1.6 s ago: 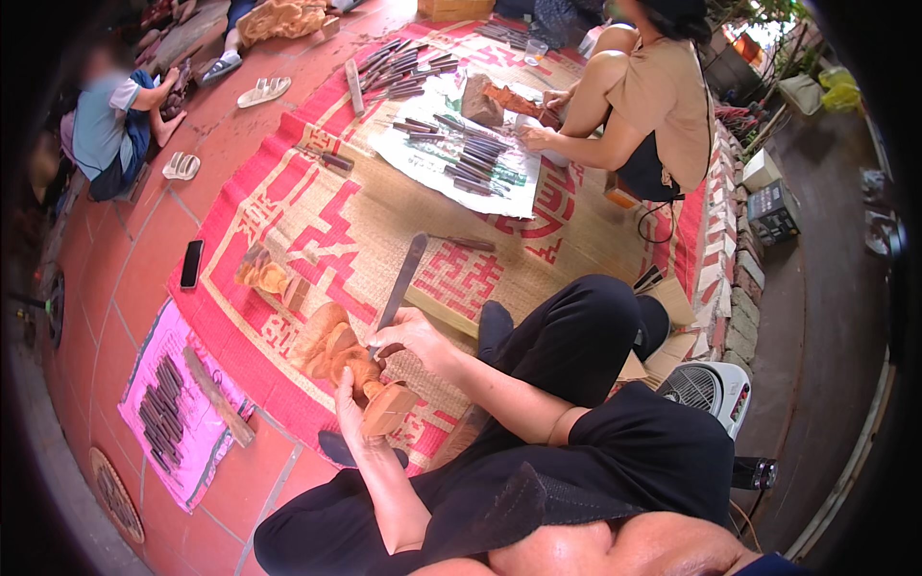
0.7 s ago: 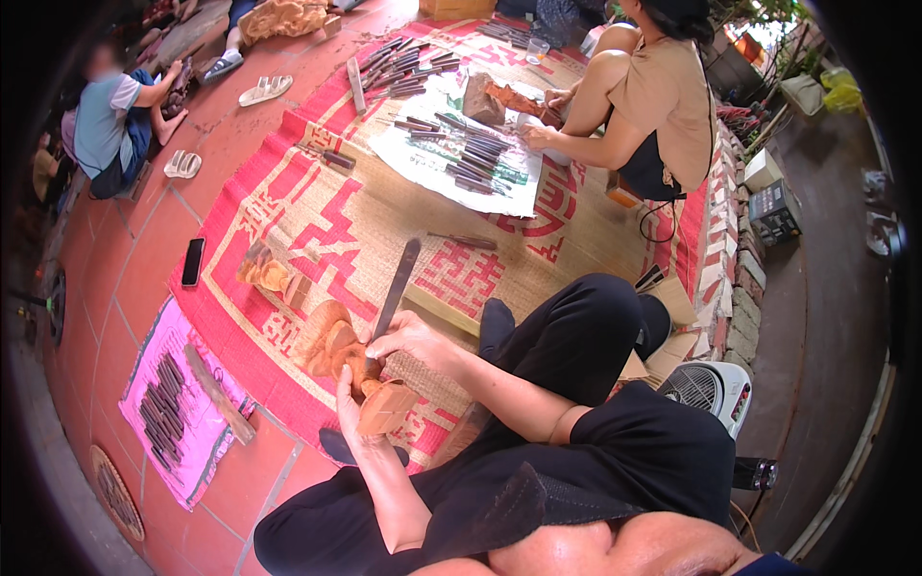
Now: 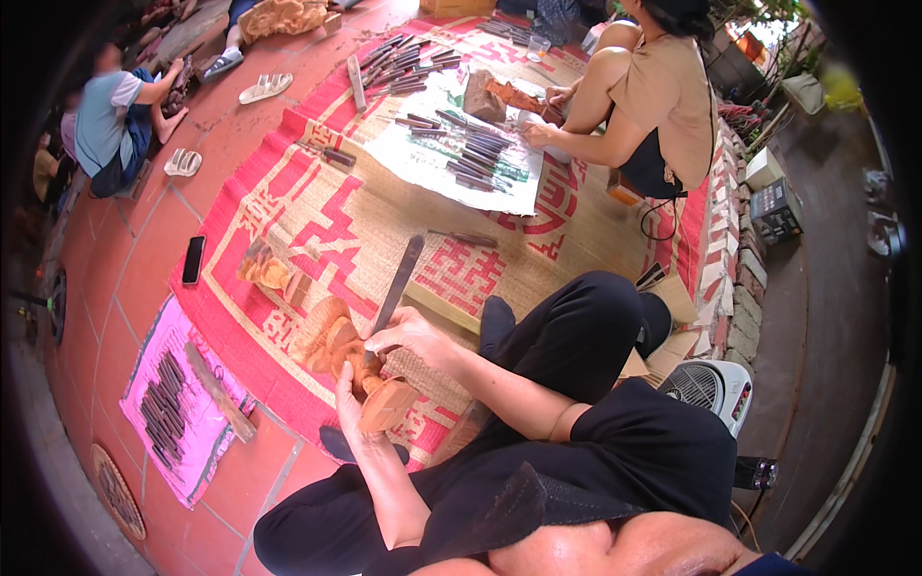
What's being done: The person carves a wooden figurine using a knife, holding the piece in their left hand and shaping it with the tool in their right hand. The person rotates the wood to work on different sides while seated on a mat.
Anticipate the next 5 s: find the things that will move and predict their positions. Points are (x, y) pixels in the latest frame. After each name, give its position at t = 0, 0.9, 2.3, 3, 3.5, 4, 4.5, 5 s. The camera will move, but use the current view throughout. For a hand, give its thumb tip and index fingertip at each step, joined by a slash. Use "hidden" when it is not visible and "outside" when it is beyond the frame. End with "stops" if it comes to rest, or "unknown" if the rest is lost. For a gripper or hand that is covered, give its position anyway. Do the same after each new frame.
long flat steel carving knife: (395, 292) (410, 278) (405, 286) (400, 291) (403, 289) (395, 296) (404, 286) (393, 295)
left hand: (345, 364)/(358, 352) (343, 367)/(334, 350) (346, 366)/(355, 354) stops
right hand: (374, 340)/(371, 339) (387, 313)/(385, 312) (376, 332)/(372, 326) (375, 341)/(372, 335) (373, 333)/(373, 331) (372, 347)/(369, 344) (374, 336)/(371, 331) (374, 347)/(367, 342)

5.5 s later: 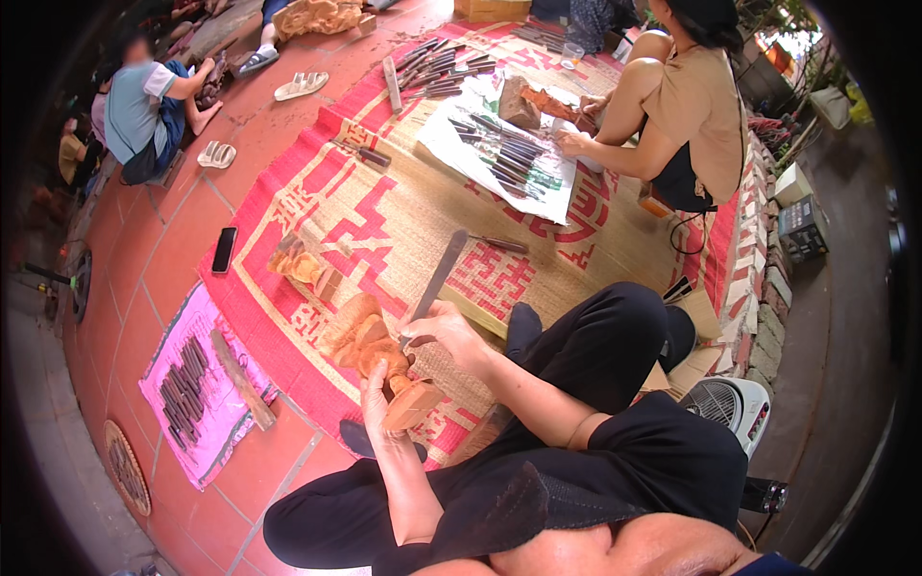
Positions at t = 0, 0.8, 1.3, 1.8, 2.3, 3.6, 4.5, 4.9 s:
long flat steel carving knife: (436, 285) (431, 288) (424, 295) (424, 295) (434, 286) (424, 294) stops
left hand: (379, 361)/(384, 350) (382, 360)/(383, 349) (381, 360)/(374, 348) (383, 361)/(365, 345) (382, 362)/(367, 347) (380, 360)/(366, 347) (373, 359)/(357, 349) (375, 359)/(354, 349)
right hand: (407, 329)/(403, 324) (401, 333)/(401, 328) (398, 343)/(400, 340) (399, 340)/(401, 338) (399, 333)/(402, 331) (399, 346)/(400, 343) stops

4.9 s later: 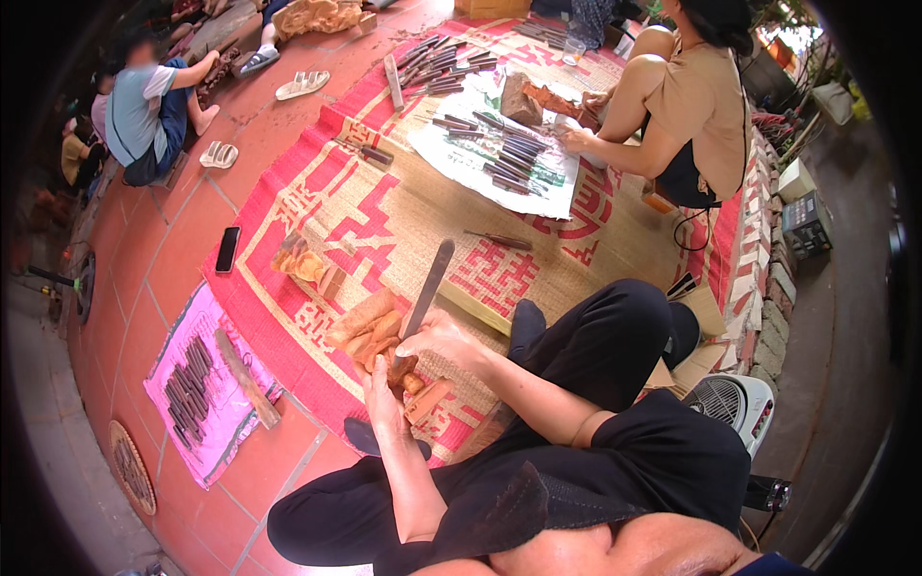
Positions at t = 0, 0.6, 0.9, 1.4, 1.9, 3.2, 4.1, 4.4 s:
right hand: (401, 349)/(398, 343) (400, 342)/(399, 337) (402, 344)/(402, 342) (399, 348)/(398, 344) (397, 343)/(395, 340) (405, 333)/(404, 331) (405, 329)/(408, 325) (403, 345)/(402, 338)

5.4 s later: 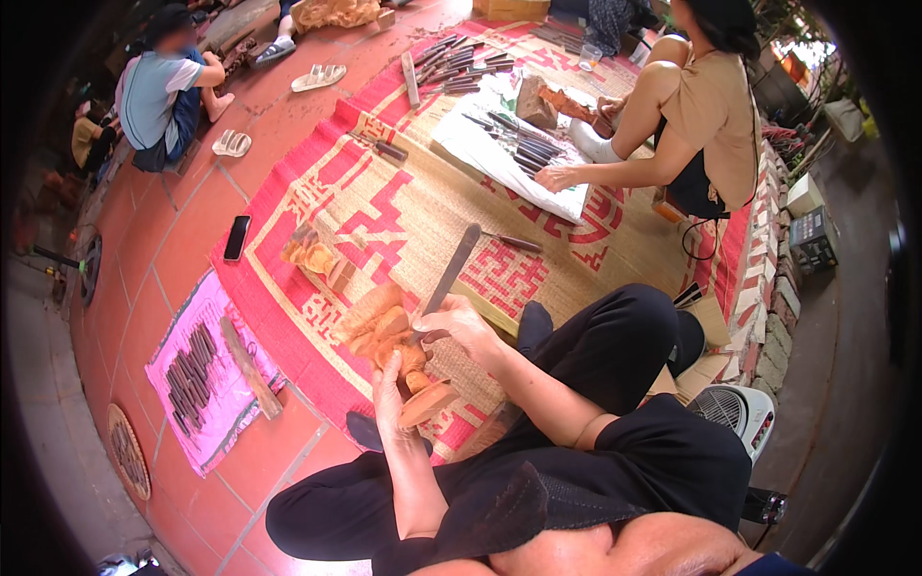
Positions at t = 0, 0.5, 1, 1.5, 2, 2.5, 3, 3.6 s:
carved wooden figurine: (393, 350) (394, 349) (393, 351) (394, 351) (395, 357) (392, 351) (384, 354) (373, 353)
long flat steel carving knife: (448, 276) (442, 283) (439, 279) (451, 277) (464, 271) (462, 275) (459, 277) (434, 296)
left hand: (398, 354)/(388, 339) (399, 355)/(385, 337) (398, 354)/(383, 337) (397, 352)/(395, 338) (396, 353)/(400, 344) (389, 354)/(402, 344) (369, 360)/(406, 353) (383, 359)/(370, 339)
right hand: (419, 322)/(417, 317) (415, 328)/(415, 324) (417, 331)/(410, 325) (419, 320)/(417, 314) (429, 304)/(426, 296) (434, 302)/(431, 300) (433, 305)/(432, 301) (421, 370)/(401, 351)

